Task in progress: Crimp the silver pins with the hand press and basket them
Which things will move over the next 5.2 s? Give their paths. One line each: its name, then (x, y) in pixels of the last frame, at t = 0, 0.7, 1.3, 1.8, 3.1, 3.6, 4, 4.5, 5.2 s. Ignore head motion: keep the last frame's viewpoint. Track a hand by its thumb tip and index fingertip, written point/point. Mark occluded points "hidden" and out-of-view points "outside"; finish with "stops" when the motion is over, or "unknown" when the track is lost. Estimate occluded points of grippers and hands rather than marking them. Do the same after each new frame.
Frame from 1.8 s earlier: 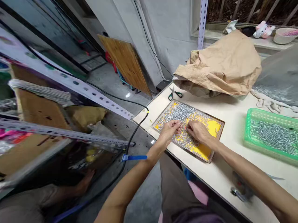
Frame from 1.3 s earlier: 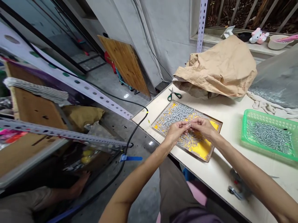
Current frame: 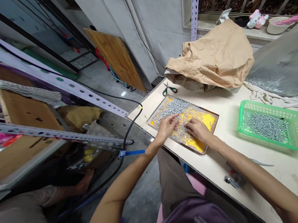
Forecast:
left hand: (179, 120)/(180, 115) (182, 126)/(183, 127) (186, 119)/(186, 119) (187, 116)/(187, 117) (187, 118)/(184, 121) (184, 117)/(184, 119) (182, 121)/(186, 118) (179, 123)/(183, 122) (198, 126)/(193, 125)
right hand: (186, 130)/(184, 128) (184, 127)/(185, 128) (183, 120)/(186, 124) (184, 117)/(187, 117) (195, 129)/(193, 132) (192, 125)/(191, 128) (195, 121)/(190, 122) (187, 128)/(186, 130) (192, 124)/(196, 124)

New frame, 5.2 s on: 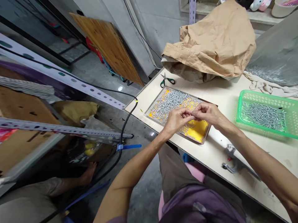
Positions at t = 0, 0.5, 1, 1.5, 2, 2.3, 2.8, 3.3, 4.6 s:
left hand: (197, 116)/(192, 116) (192, 116)/(191, 115) (171, 114)/(174, 113) (176, 126)/(174, 125) (173, 116)/(174, 116) (177, 120)/(177, 122) (178, 116)/(180, 117) (183, 112)/(180, 117) (176, 120)/(178, 122)
right hand: (191, 113)/(195, 114) (190, 111)/(195, 113) (185, 123)/(183, 123) (191, 115)/(188, 117) (182, 127)/(181, 129) (184, 124)/(183, 127) (178, 113)/(181, 114) (181, 112)/(179, 111) (187, 125)/(185, 125)

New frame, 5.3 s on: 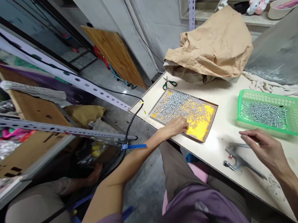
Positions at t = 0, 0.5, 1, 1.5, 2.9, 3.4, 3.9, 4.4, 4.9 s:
silver hand press pliers: (239, 159) (239, 159) (238, 156) (238, 156) (241, 158) (234, 157) (232, 158) (233, 161) (234, 162)
small silver pin: (188, 126) (188, 123) (229, 156) (228, 159) (231, 162) (226, 161) (224, 165) (225, 168) (225, 168)
left hand: (185, 129)/(185, 131) (188, 124)/(189, 126) (234, 159)/(226, 156) (234, 162)/(224, 160) (238, 165)/(228, 161) (231, 162)/(224, 163) (222, 165)/(224, 166) (223, 169)/(225, 172) (224, 169)/(224, 171)
right hand: (242, 135)/(240, 135) (261, 166)/(252, 164) (257, 174)/(247, 167) (260, 176)/(248, 168) (235, 162)/(230, 163) (256, 150)/(246, 144) (252, 148)/(244, 147) (250, 155)/(248, 148) (247, 173)/(248, 150)

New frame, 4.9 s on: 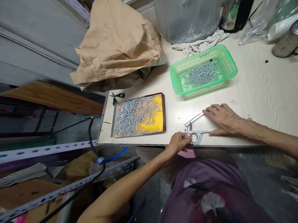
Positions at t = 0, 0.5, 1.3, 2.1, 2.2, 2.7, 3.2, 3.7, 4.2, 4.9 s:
silver hand press pliers: (197, 129) (198, 130) (201, 125) (195, 122) (193, 124) (193, 125) (193, 123) stops
left hand: (191, 140)/(190, 142) (190, 139)/(189, 142) (204, 128)/(202, 119) (204, 126)/(202, 114) (209, 132)/(207, 119) (219, 138)/(211, 123) (189, 129)/(184, 133) (176, 127)/(175, 128) (146, 102)/(149, 103) (157, 110)/(159, 111)
right hand: (207, 132)/(202, 113) (209, 130)/(206, 120) (208, 124)/(207, 120) (207, 124)/(203, 110) (209, 120)/(204, 109) (196, 106)/(196, 106) (197, 106)/(195, 107) (199, 106)/(196, 109) stops

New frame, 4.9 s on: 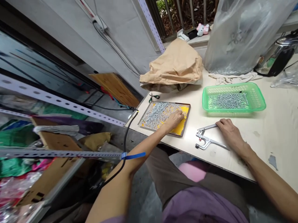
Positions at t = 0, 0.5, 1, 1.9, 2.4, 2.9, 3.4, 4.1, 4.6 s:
silver hand press pliers: (207, 138) (207, 138) (211, 141) (211, 143) (211, 146) (212, 148) (218, 148) (211, 140) (210, 139)
small silver pin: (183, 113) (200, 144) (200, 147) (202, 152) (201, 154) hidden hidden hidden hidden
left hand: (181, 117)/(181, 119) (201, 144)/(198, 145) (202, 145)/(199, 149) (201, 152)/(201, 155) (201, 153)/(201, 156) (203, 149)/(202, 147) (217, 153)/(221, 141) (209, 139)/(208, 129) (198, 146)/(197, 146)
right hand: (221, 126)/(216, 128) (220, 127)/(216, 129) (220, 127)/(216, 129) (216, 132)/(216, 131) (218, 153)/(216, 133) (219, 152)/(223, 144) (223, 154)/(222, 143) (222, 146)/(219, 133) (222, 141)/(217, 140)

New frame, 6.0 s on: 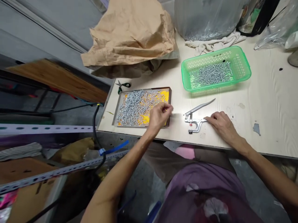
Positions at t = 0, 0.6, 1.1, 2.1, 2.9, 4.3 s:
silver hand press pliers: (198, 118) (197, 123) (197, 124) (198, 128) (200, 129) (203, 123)
small silver pin: (172, 108) (191, 131) (192, 134) (193, 138) (194, 138) hidden
left hand: (171, 109)/(172, 110) (192, 130)/(189, 134) (194, 134)/(191, 137) (192, 139)/(191, 141) (194, 138)/(193, 141) (206, 125)/(207, 115)
right hand: (211, 120)/(204, 119) (211, 125)/(205, 122) (214, 126)/(207, 124) (203, 109)/(202, 113) (209, 134)/(203, 117) (210, 126)/(210, 117)

